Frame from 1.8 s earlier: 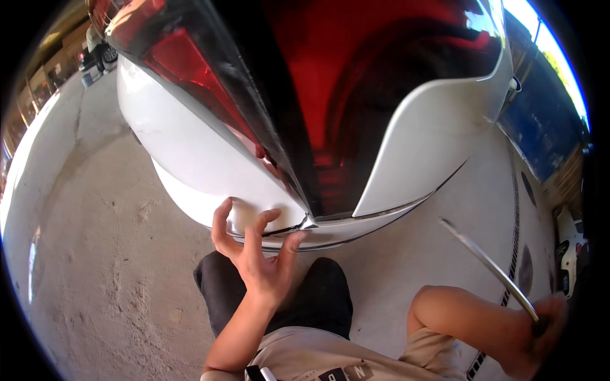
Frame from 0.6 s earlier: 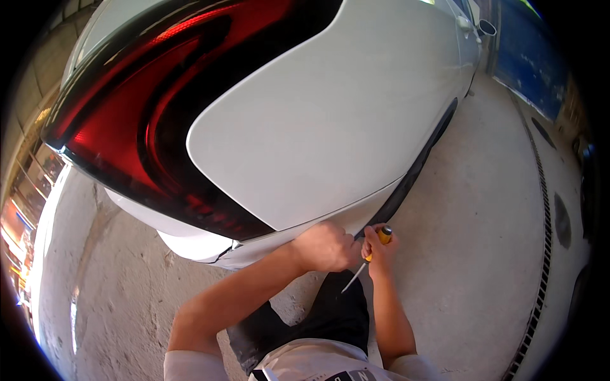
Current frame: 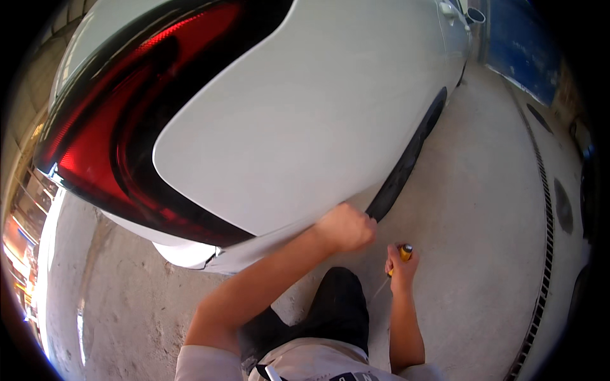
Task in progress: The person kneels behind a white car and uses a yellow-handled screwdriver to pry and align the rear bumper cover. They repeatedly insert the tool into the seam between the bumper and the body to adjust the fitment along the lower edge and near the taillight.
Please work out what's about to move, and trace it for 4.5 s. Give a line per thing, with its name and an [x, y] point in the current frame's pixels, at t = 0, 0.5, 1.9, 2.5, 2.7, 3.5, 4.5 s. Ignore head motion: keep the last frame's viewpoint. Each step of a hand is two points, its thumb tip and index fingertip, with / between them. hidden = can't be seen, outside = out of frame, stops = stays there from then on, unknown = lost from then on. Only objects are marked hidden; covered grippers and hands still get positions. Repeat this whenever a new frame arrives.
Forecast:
yellow-handled screwdriver: [396, 267] [395, 275] [283, 263] [290, 262] [282, 263] [285, 265] [462, 256]
left hand: [366, 231]/[356, 229] [321, 268]/[308, 270] [244, 260]/[220, 250] [240, 264]/[215, 253] [241, 264]/[217, 254] [242, 269]/[219, 252] [236, 265]/[219, 250]
right hand: [391, 243]/[393, 248] [390, 253]/[394, 259] [263, 252]/[271, 256] [266, 253]/[277, 255] [260, 253]/[269, 257] [265, 251]/[272, 258] [490, 239]/[471, 247]

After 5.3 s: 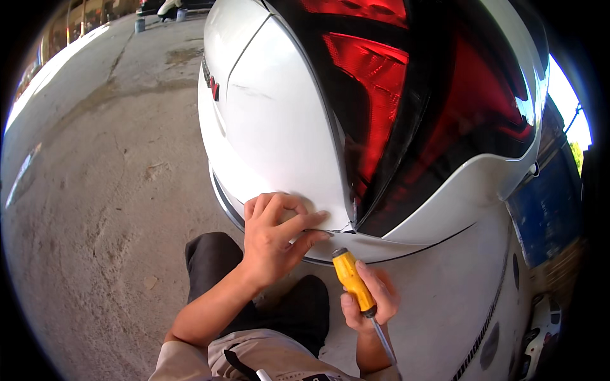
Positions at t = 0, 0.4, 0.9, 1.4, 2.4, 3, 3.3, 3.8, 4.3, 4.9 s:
yellow-handled screwdriver: [362, 297] [355, 289] [365, 308] [357, 287] [358, 284] [360, 288] [358, 287] stops
left hand: [320, 238]/[321, 216] [319, 239]/[323, 218] [320, 238]/[322, 218] [322, 243]/[321, 219] [327, 241]/[326, 218] [326, 247]/[325, 224] [323, 248]/[323, 226] [326, 246]/[324, 223] [320, 245]/[320, 221] [311, 243]/[304, 222]
right hand: [346, 292]/[361, 269] [350, 277]/[350, 255] [363, 298]/[365, 277] [354, 279]/[356, 260] [363, 278]/[360, 260] [363, 284]/[363, 266] [362, 285]/[363, 266] [360, 289]/[361, 269] [356, 284]/[358, 266] [355, 283]/[355, 266]

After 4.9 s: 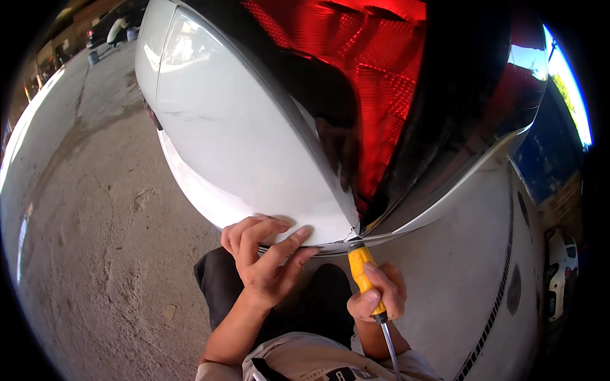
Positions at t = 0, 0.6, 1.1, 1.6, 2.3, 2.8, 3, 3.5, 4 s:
yellow-handled screwdriver: [373, 295] [374, 297] [373, 298] [368, 295] [392, 288] [395, 287] [398, 291] [382, 294] [379, 299]
left hand: [314, 252]/[301, 234] [315, 252]/[300, 232] [319, 254]/[307, 240] [305, 243]/[292, 226] [262, 248]/[233, 227] [298, 248]/[277, 223] [309, 249]/[293, 228] [337, 242]/[328, 225] [331, 245]/[325, 232]
right hand: [371, 289]/[368, 268] [372, 290]/[369, 271] [367, 288]/[369, 267] [360, 279]/[358, 261] [391, 265]/[391, 249] [398, 269]/[389, 252] [400, 275]/[393, 253] [376, 277]/[375, 256] [372, 281]/[371, 262]

